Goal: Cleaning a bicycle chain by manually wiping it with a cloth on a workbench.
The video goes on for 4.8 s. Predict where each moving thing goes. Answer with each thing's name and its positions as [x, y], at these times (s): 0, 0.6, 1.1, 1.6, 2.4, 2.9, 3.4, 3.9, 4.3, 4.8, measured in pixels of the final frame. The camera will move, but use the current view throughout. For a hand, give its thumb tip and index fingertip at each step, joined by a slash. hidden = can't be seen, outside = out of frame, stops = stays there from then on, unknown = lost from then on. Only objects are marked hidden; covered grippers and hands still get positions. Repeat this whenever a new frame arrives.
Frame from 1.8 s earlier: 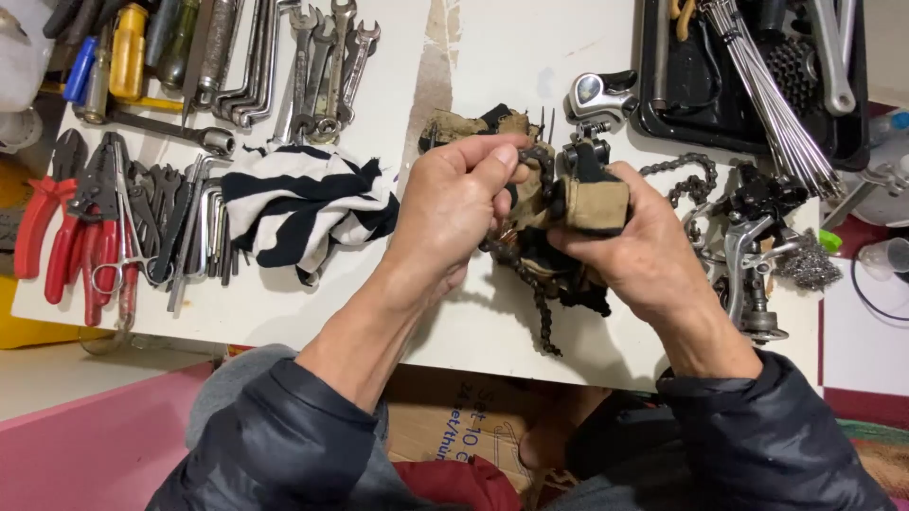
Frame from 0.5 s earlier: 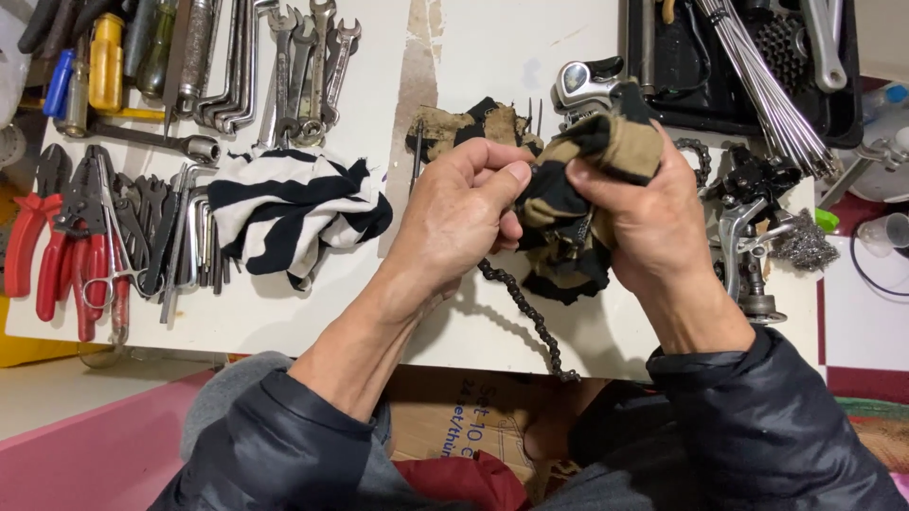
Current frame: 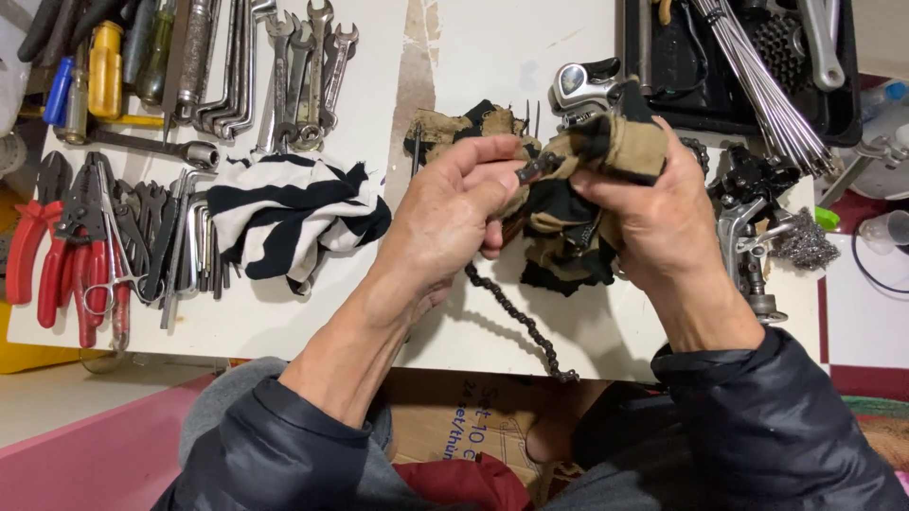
metal bicycle chain: [537, 168] [491, 332] [520, 178] [554, 172] [568, 217] [515, 247] [510, 258] [517, 258] [504, 264] [496, 272]
tan and black wiping cloth: [585, 192] [575, 184] [608, 181] [580, 268] [526, 287] [569, 230] [541, 229] [556, 233] [525, 243] [524, 254]
left hand: [510, 186]/[518, 145] [513, 184]/[523, 192] [471, 164]/[475, 206] [445, 162]/[461, 180] [471, 252]/[475, 257] [481, 283]/[466, 277] [485, 284]/[476, 281] [487, 284]/[490, 274] stops
right hand: [582, 187]/[600, 140] [568, 204]/[571, 162] [598, 180]/[609, 139] [595, 272]/[567, 252] [530, 322]/[521, 262] [575, 253]/[576, 206] [560, 237]/[560, 215] [565, 241]/[569, 219] [518, 245]/[540, 237] [530, 253]/[525, 236]

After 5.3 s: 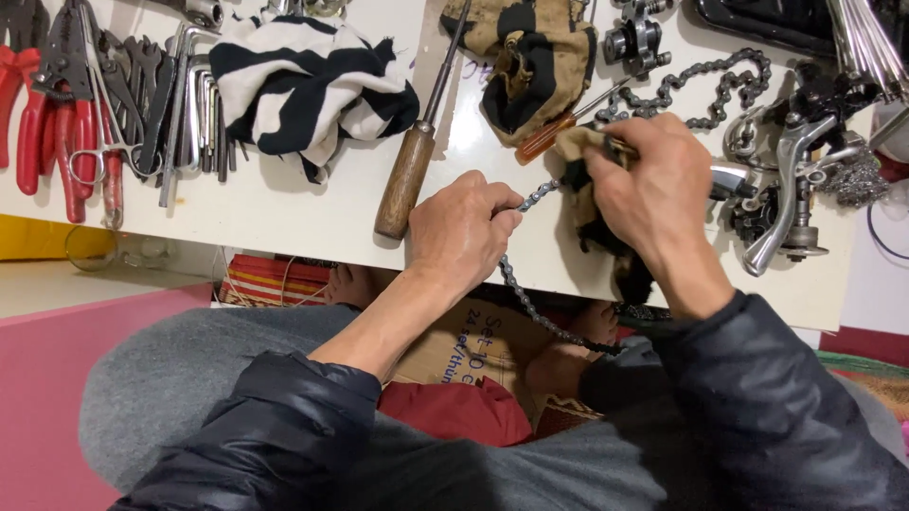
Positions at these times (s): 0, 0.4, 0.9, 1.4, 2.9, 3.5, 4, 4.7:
metal bicycle chain: [540, 193] [541, 193] [554, 182] [656, 119] [621, 148] [614, 151] [616, 153] [625, 154]
tan and black wiping cloth: [587, 192] [578, 168] [602, 175] [559, 183] [599, 319] [600, 264] [602, 264] [609, 302]
left hand: [509, 212]/[514, 206] [507, 213]/[512, 207] [499, 213]/[500, 201] [532, 199]/[528, 193] [511, 182]/[521, 176] [519, 209]/[513, 191] [513, 204]/[514, 187] [537, 206]/[510, 198]
right hand: [590, 158]/[603, 135] [584, 158]/[596, 146] [615, 153]/[623, 147] [569, 180]/[578, 173] [616, 299]/[629, 302] [610, 245]/[630, 240] [633, 246]/[648, 250] [618, 262]/[613, 267]

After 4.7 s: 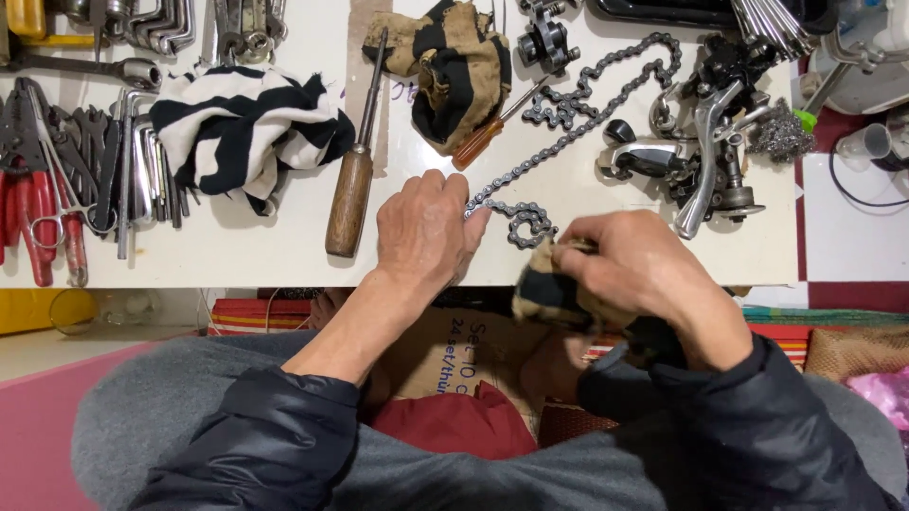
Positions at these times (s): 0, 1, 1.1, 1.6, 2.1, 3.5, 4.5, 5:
metal bicycle chain: [554, 148] [557, 146] [558, 147] [560, 139] [571, 137] [553, 113] [559, 130] [552, 141]
tan and black wiping cloth: [561, 291] [536, 248] [535, 240] [561, 216] [530, 212] [500, 215] [494, 226] [489, 237]
left hand: [482, 210]/[455, 206] [486, 236]/[485, 200] [495, 237]/[486, 195] [497, 235]/[482, 199] [482, 237]/[476, 200] [471, 232]/[466, 195] [469, 205]/[465, 199] [456, 206]/[460, 201]
right hand: [560, 251]/[562, 256] [538, 223]/[549, 191] [522, 254]/[531, 200] [574, 209]/[567, 167] [543, 194]/[538, 171] [504, 186]/[498, 164] [500, 196]/[493, 180] [489, 202]/[482, 191]

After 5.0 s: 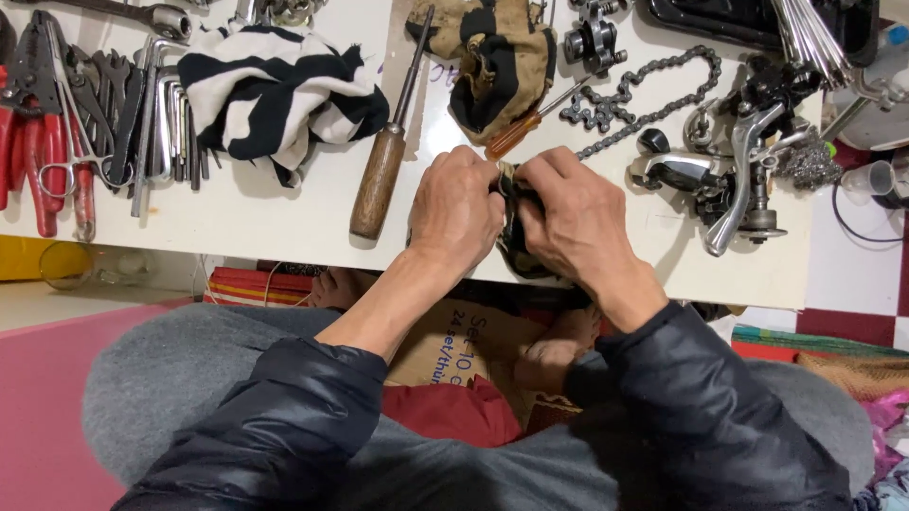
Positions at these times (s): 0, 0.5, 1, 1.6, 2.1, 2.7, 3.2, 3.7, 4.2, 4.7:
metal bicycle chain: [596, 142] [611, 126] [613, 121] [613, 146] [602, 145] [609, 123] [618, 142] [617, 144] [613, 140] [610, 140]
tan and black wiping cloth: [518, 230] [530, 214] [556, 224] [536, 252] [519, 246] [558, 239] [562, 228] [534, 235] [520, 228] [528, 242]
left hand: [488, 195]/[491, 190] [490, 195]/[496, 180] [495, 195]/[501, 186] [505, 190]/[513, 189] [501, 192]/[505, 191] [488, 183]/[498, 176] [505, 195]/[510, 194] [507, 199]/[507, 199] [502, 197]/[508, 197] [510, 199]/[509, 196]
right hand: [523, 195]/[518, 183] [535, 182]/[541, 167] [561, 177]/[566, 159] [544, 203]/[551, 193] [527, 203]/[532, 187] [565, 187]/[571, 169] [571, 191]/[575, 173] [533, 200]/[536, 185] [530, 184]/[540, 179] [535, 198]/[539, 184]

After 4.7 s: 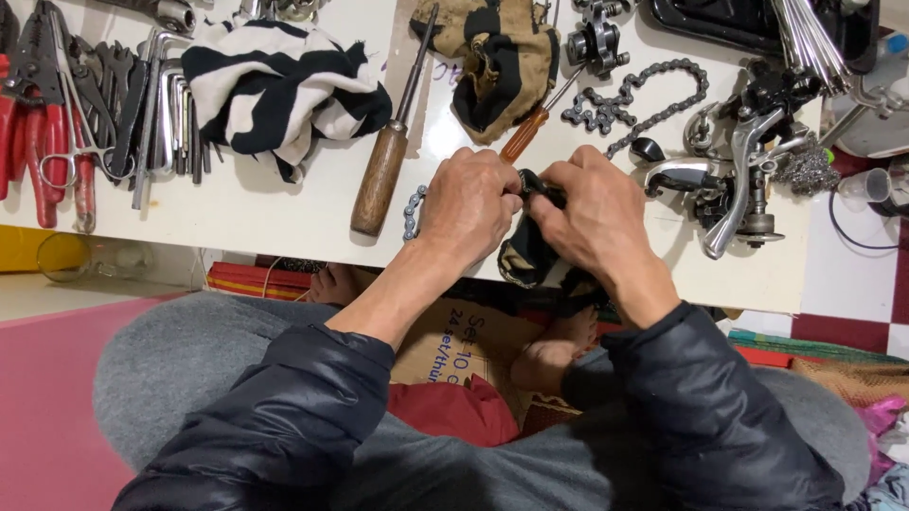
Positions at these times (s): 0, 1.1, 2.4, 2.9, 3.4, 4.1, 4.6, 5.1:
metal bicycle chain: [614, 142] [610, 151] [579, 169] [532, 193] [495, 196] [499, 172] stops
tan and black wiping cloth: [531, 241] [562, 239] [554, 242] [564, 218] [556, 202] [527, 219] [519, 220] [510, 219]
left hand: [515, 199]/[514, 196] [506, 191]/[515, 190] [480, 214]/[502, 164] [469, 225]/[469, 164] [444, 193]/[461, 173] [497, 211]/[463, 156] [486, 217]/[474, 154] [483, 214]/[479, 157]
right hand: [539, 198]/[543, 185] [582, 202]/[582, 177] [553, 230]/[577, 199] [551, 245]/[571, 176] [574, 208]/[559, 184] [544, 225]/[522, 208] [544, 226]/[525, 201] [532, 216]/[517, 200]

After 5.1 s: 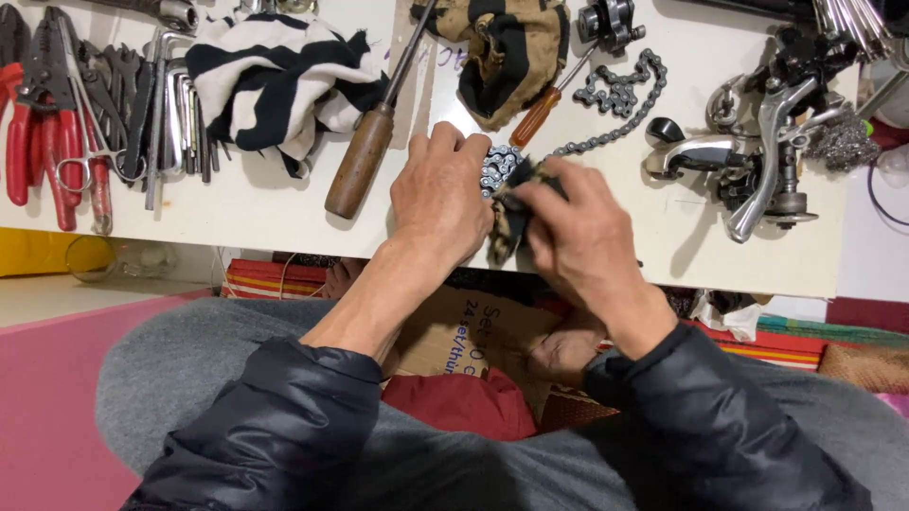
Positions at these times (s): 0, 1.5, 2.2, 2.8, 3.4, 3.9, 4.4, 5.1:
tan and black wiping cloth: [514, 213] [555, 216] [517, 231] [542, 206] [548, 219] [523, 218] [523, 222] [577, 204]
left hand: [487, 208]/[482, 149] [499, 210]/[487, 152] [492, 206]/[484, 153] [498, 208]/[487, 153] [502, 204]/[489, 141] [503, 202]/[482, 142] [487, 196]/[477, 147] [507, 196]/[483, 144]
right hand: [538, 210]/[521, 193] [565, 212]/[561, 179] [529, 227]/[516, 191] [556, 207]/[541, 182] [570, 220]/[551, 192] [533, 204]/[531, 188] [517, 188]/[532, 184] [580, 204]/[599, 173]

